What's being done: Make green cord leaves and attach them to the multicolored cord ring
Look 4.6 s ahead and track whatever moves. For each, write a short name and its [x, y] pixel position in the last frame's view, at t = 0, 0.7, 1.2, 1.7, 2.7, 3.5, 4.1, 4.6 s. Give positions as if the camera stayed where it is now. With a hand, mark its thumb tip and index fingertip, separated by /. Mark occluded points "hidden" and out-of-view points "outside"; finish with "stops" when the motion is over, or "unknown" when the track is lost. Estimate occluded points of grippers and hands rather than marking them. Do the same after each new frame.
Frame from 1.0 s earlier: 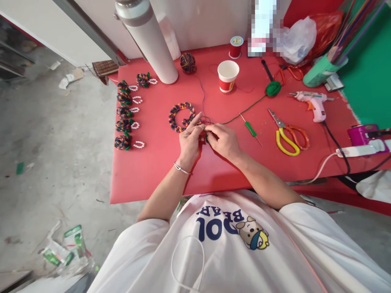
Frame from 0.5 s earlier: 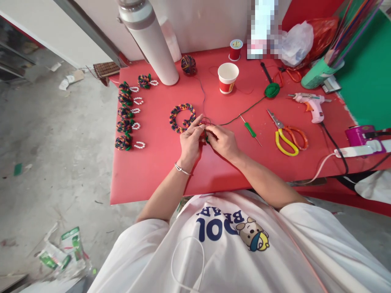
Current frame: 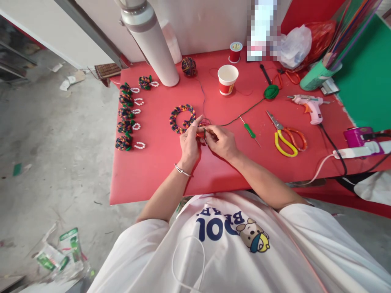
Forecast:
left hand: [196, 120]/[202, 117] [197, 121]/[201, 116] [199, 123]/[202, 118] [197, 123]/[201, 117] [199, 130]/[201, 126] [204, 134]/[206, 133] [204, 124]/[201, 126] [209, 128]/[207, 130]
right hand: [207, 133]/[203, 129] [206, 131]/[202, 130] [205, 131]/[202, 130] [205, 131]/[205, 131] [212, 130]/[206, 124] [208, 136]/[205, 135] [213, 127]/[215, 134] [212, 131]/[213, 136]

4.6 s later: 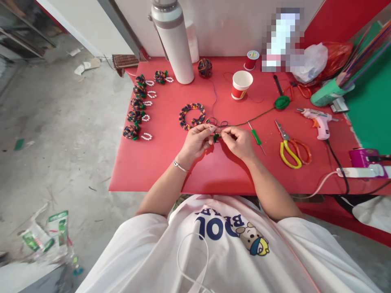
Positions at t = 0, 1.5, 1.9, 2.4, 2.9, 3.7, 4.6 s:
left hand: [218, 128]/[215, 130] [225, 134]/[221, 138] [225, 137]/[225, 139] [225, 134]/[223, 136] [219, 127]/[214, 130] [215, 128]/[212, 130] [216, 128]/[213, 133]
right hand: [221, 132]/[220, 137] [222, 130]/[223, 136] [221, 128]/[228, 140] [224, 126]/[229, 140] [220, 132]/[217, 125] [219, 132]/[215, 131] [218, 133]/[214, 131]

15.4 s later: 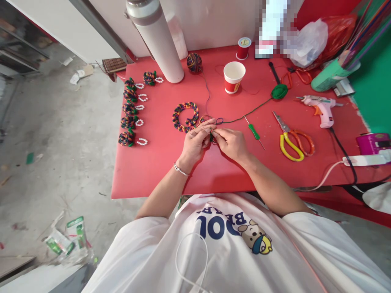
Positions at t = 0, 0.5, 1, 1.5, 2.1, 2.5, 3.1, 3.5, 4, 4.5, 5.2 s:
right hand: [213, 132]/[209, 133] [213, 133]/[209, 134] [213, 133]/[209, 134] [213, 133]/[211, 138] [220, 130]/[217, 125] [215, 127]/[213, 123] [214, 127]/[213, 123] [214, 127]/[212, 123] [217, 128]/[210, 112] [217, 127]/[207, 106] [218, 127]/[214, 104]

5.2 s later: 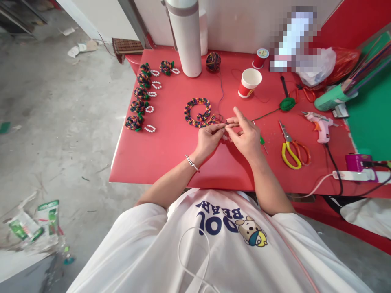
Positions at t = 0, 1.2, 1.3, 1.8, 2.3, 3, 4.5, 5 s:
small green cord leaf: [225, 133] [225, 132] [225, 132] [223, 131] [221, 134] [232, 140] [236, 135] [229, 142]
thin metal needle: hidden hidden hidden hidden [232, 139] [249, 122] [256, 116] [244, 121]
left hand: [228, 128]/[229, 126] [228, 130]/[227, 121] [228, 130]/[226, 121] [228, 129]/[225, 122] [224, 122]/[220, 125] [235, 132]/[232, 127] [238, 139]/[233, 140] [227, 122]/[234, 131]
right hand: [229, 127]/[231, 104] [231, 127]/[227, 108] [231, 127]/[229, 108] [246, 120]/[247, 104] [224, 133]/[220, 133] [246, 121]/[237, 121] [249, 120]/[241, 119] [235, 126]/[230, 127]

